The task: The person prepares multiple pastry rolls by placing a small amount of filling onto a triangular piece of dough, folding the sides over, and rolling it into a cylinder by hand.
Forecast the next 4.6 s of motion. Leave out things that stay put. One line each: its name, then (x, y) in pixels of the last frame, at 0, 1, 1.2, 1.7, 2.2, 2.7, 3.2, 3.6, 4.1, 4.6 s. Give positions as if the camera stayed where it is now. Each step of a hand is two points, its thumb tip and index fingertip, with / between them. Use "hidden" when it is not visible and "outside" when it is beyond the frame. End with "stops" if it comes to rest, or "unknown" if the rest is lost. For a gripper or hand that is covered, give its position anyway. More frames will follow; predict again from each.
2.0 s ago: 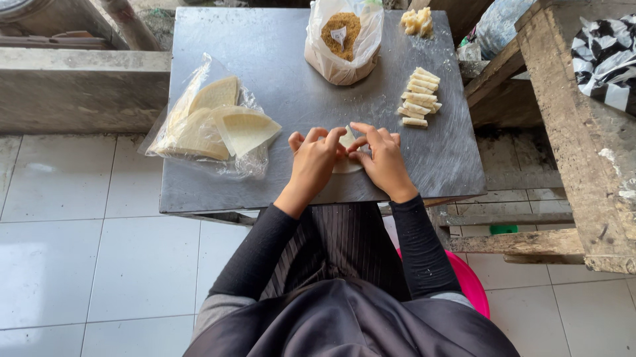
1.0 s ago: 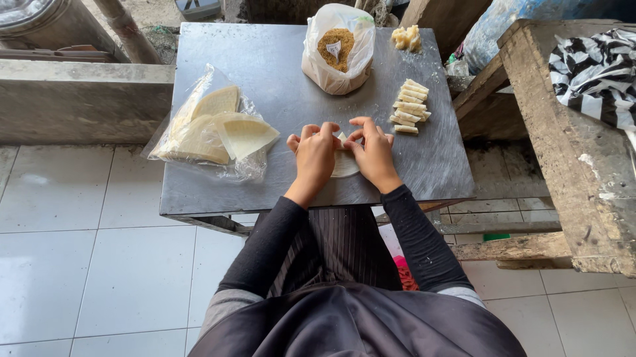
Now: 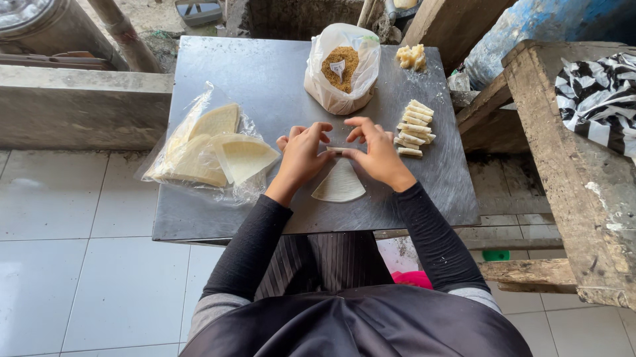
left hand: (332, 151)/(328, 127) (325, 180)/(314, 155) (325, 190)/(313, 165) stops
right hand: (346, 149)/(349, 123) (404, 143)/(407, 119) (408, 148)/(405, 124) (441, 86)/(419, 65) (421, 73)/(410, 71) (434, 76)/(414, 66) (428, 73)/(420, 73) (425, 93)/(406, 76) (369, 169)/(340, 159) (361, 160)/(346, 148)

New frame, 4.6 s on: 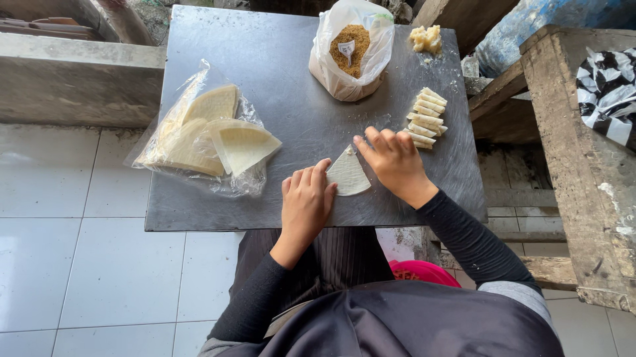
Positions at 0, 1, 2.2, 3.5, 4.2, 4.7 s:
small translucent plastic spoon: (347, 50) (347, 50) (349, 47) (352, 173) (348, 179) (357, 180)
right hand: (371, 152)/(355, 140) (381, 77)/(378, 54) (361, 41)/(366, 9) (365, 172)/(368, 147) (359, 183)/(348, 160) (367, 185)/(354, 161)

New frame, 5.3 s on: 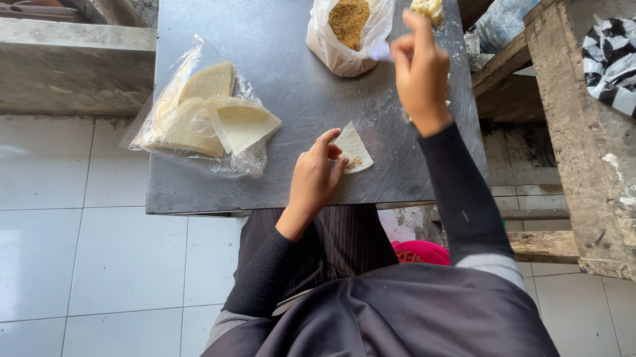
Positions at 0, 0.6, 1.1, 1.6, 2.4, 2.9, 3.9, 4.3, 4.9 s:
triangular pastry wrapper: (351, 151) (351, 146) (353, 150) (353, 149) (349, 142) stops
small translucent plastic spoon: (379, 53) (350, 24) stops
left hand: (345, 161)/(337, 131) (346, 159)/(339, 129) (348, 163)/(343, 134) (348, 167)/(343, 137) (345, 153)/(344, 131) (348, 143)/(347, 116) (340, 145)/(344, 124) (339, 142)/(334, 123) (342, 140)/(339, 127)
right hand: (394, 45)/(403, 19) (383, 147)/(389, 124) (363, 158)/(375, 136) (356, 159)/(362, 133) (351, 149)/(356, 111) (352, 149)/(361, 107) (350, 144)/(360, 116) (349, 143)/(362, 120) (351, 139)/(363, 119)

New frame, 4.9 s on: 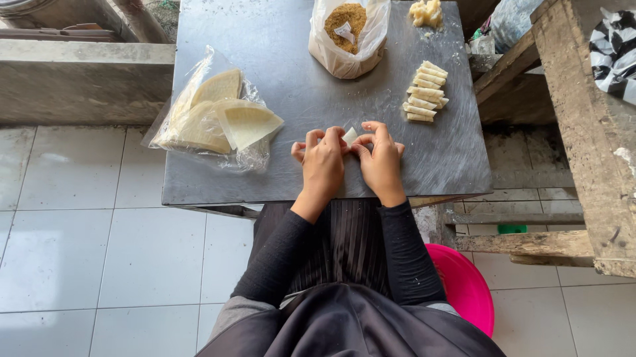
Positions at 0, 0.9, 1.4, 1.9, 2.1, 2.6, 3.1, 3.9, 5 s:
thin stack of triangular pastry wrappers: (248, 125) (248, 125) (248, 125) (248, 125) (248, 125) (248, 125) (248, 125) (259, 133) (272, 131)
left hand: (345, 144)/(342, 131) (346, 147)/(341, 130) (345, 147)/(342, 131) (345, 147)/(342, 131) (345, 147)/(341, 132) (348, 134)/(326, 108) (322, 103)/(306, 73) (241, 119)/(230, 98) (347, 136)/(321, 111)
right hand: (354, 143)/(365, 123) (362, 146)/(364, 124) (363, 141)/(351, 136) (367, 139)/(355, 132) (365, 150)/(356, 132) (356, 128)/(375, 99) (362, 116)/(372, 87) (426, 105)/(436, 82) (364, 125)/(381, 103)

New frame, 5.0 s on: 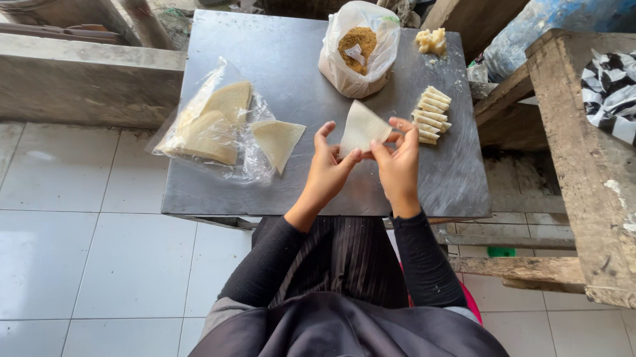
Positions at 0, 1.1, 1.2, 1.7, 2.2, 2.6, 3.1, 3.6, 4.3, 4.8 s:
triangular pastry wrapper: (362, 131) (363, 160) stops
left hand: (357, 150)/(332, 123) (352, 169)/(348, 146) stops
right hand: (374, 140)/(392, 120) (386, 153)/(364, 134) (386, 149)/(365, 131) (381, 151)/(366, 136) (383, 147)/(367, 131) (401, 129)/(382, 113) (379, 140)/(374, 127) (399, 149)/(378, 144) (371, 49)/(369, 32) (363, 50)/(361, 32)

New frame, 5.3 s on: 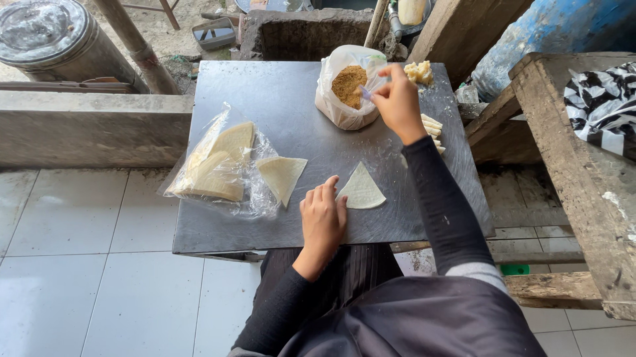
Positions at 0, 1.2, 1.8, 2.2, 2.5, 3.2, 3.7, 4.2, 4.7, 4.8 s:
small translucent plastic spoon: (365, 93) (362, 195) (365, 196) (383, 159) (359, 93) (354, 88) stops
left hand: (343, 197)/(335, 177) (346, 205)/(335, 181) (346, 206)/(334, 182) (344, 205)/(334, 183) (347, 205)/(334, 183) (352, 201)/(348, 178) (357, 197)/(360, 183) (357, 203)/(360, 184) (353, 192)/(352, 175) (356, 197)/(354, 177)
right hand: (369, 95)/(380, 76) (366, 190)/(357, 176) (371, 191)/(367, 185) (392, 148)/(390, 146) (372, 90)/(368, 79) (390, 197)/(388, 184) (373, 196)/(378, 177) (365, 196)/(365, 177) (360, 202)/(370, 169) (362, 197)/(371, 169)

